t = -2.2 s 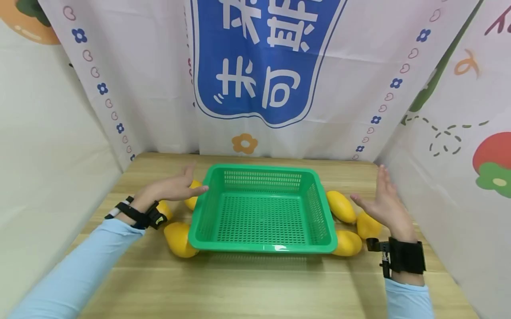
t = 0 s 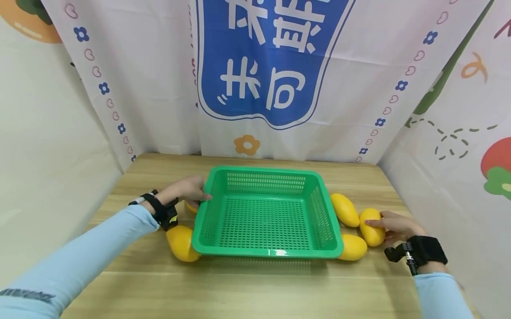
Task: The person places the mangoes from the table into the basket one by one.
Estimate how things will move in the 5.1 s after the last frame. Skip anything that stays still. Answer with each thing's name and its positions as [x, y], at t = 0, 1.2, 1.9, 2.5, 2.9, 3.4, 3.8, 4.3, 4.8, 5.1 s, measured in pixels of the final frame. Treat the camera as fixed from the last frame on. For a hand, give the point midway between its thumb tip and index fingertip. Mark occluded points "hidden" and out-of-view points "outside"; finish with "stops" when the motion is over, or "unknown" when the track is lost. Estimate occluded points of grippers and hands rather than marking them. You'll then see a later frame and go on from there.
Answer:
yellow mango: [372, 227] [375, 206] [369, 192] [349, 179] [336, 175] [322, 175] [310, 175] [300, 182] [294, 191] [293, 196]
right hand: [362, 221] [364, 200] [355, 186] [335, 174] [323, 170] [308, 171] [298, 172] [290, 178] [284, 189] [282, 193]

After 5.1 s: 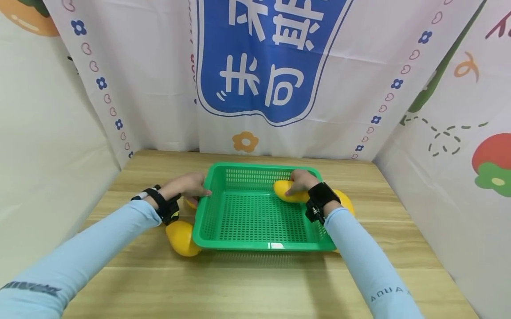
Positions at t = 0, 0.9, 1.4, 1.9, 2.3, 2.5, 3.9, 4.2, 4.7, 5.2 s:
yellow mango: [345, 201] [345, 201] [345, 201] [345, 201] [345, 201] [345, 201] [341, 206] [341, 201] [344, 196] [348, 189]
right hand: [280, 188] [282, 188] [283, 173] [301, 162] [323, 168] [330, 175] [328, 200] [327, 199] [333, 194] [336, 185]

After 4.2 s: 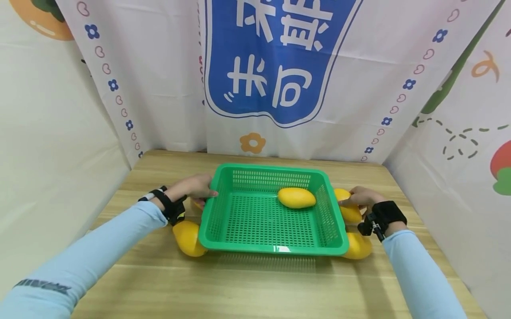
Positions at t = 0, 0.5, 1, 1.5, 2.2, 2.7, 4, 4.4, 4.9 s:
yellow mango: [349, 206] [351, 200] [355, 193] [350, 187] [325, 181] [304, 184] [298, 205] [299, 211] [295, 215]
right hand: [335, 202] [340, 197] [344, 188] [339, 183] [313, 177] [294, 181] [286, 202] [286, 210] [288, 212]

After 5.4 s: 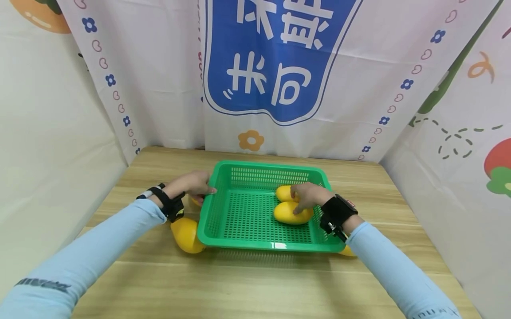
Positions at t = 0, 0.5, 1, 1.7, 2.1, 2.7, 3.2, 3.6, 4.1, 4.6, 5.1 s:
yellow mango: [348, 251] [348, 251] [348, 251] [348, 251] [348, 251] [358, 244] [356, 249] [362, 248] [367, 239] [372, 225] [375, 213]
right hand: [286, 205] [295, 180] [319, 176] [335, 188] [335, 214] [338, 237] [337, 244] [338, 244] [345, 235] [352, 220] [353, 205]

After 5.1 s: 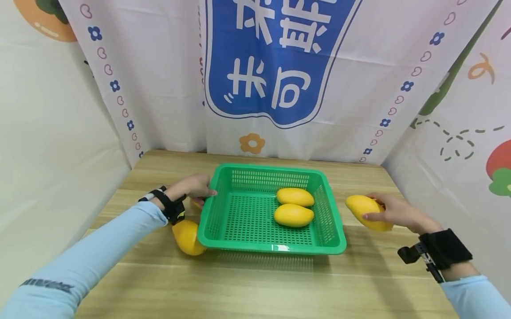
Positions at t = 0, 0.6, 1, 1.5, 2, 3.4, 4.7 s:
yellow mango: [369, 214] [356, 205] [335, 202] [313, 208] [308, 222] [301, 237] [302, 236]
right hand: [354, 207] [341, 198] [322, 196] [299, 204] [294, 220] [288, 234] [319, 187]

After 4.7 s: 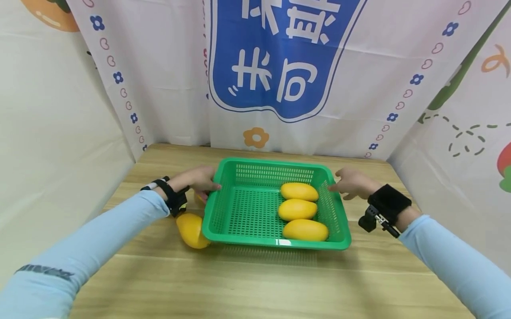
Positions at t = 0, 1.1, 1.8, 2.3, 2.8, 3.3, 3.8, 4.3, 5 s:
yellow mango: [200, 197] [200, 197] [208, 187] [208, 186] [203, 184] [195, 176] [193, 166] [198, 161] [225, 165]
left hand: [212, 189] [197, 178] [204, 187] [202, 188] [203, 186] [195, 178] [193, 166] [198, 159] [224, 161]
right hand: [324, 182] [327, 199] stops

